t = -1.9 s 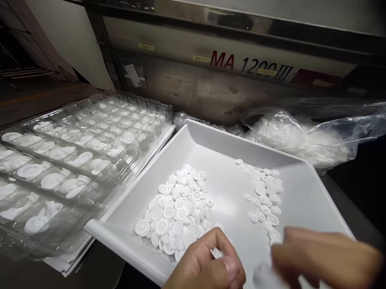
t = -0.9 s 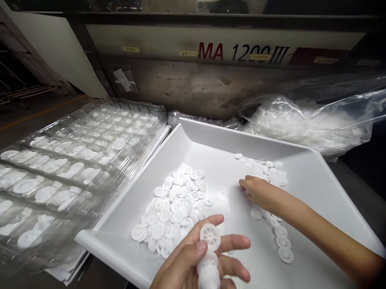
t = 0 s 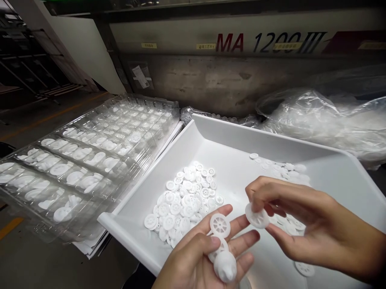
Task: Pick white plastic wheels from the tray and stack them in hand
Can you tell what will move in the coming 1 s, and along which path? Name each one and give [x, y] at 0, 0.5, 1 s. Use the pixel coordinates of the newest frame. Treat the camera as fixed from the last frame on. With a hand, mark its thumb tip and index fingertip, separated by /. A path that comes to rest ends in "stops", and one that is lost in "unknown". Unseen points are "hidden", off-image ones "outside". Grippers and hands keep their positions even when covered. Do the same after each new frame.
white spoked plastic wheel: [257, 216] [242, 214] [243, 217]
left hand: [225, 236]/[233, 208] [227, 234]/[240, 206] [224, 235]/[241, 207]
right hand: [268, 228]/[256, 216] [254, 227]/[251, 222] [256, 230]/[253, 224]

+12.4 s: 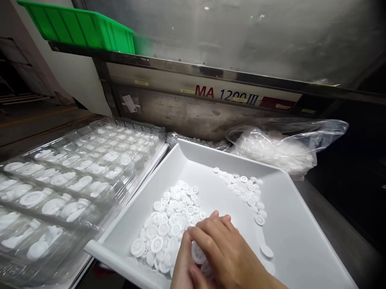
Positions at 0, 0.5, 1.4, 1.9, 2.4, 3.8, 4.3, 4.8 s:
bunch of white plastic wheels: [201, 256] [209, 252] [220, 249] [219, 254] [220, 253] [220, 260] [217, 263] [213, 265]
white spoked plastic wheel: hidden hidden [231, 240] [231, 239] [230, 220] [221, 238] [231, 193] hidden
left hand: [207, 228]/[220, 216] [201, 221]/[211, 213] [220, 235]/[226, 206] [215, 237]/[219, 214] [216, 238]/[223, 214] [222, 240]/[225, 224] [216, 241]/[227, 218] [215, 248]/[222, 216]
right hand: [194, 255]/[188, 233] [225, 239]/[208, 226] [221, 217]/[218, 230] [233, 252]/[227, 236] [234, 226]/[229, 215] [220, 230]/[218, 231] [230, 190]/[225, 197] [207, 240]/[199, 220]

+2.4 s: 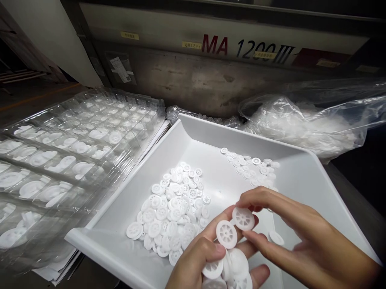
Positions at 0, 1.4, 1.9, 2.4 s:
bunch of white plastic wheels: [227, 261] [228, 275] [223, 277] [217, 287]
white spoked plastic wheel: [243, 218] [229, 237] [244, 179] hidden
left hand: [223, 242]/[233, 207] [231, 245]/[237, 223] [223, 247]/[239, 215] [221, 261]/[233, 214]
right hand: [248, 225]/[242, 212] [228, 229]/[225, 226] [242, 176]/[235, 183] [210, 235]/[200, 211]

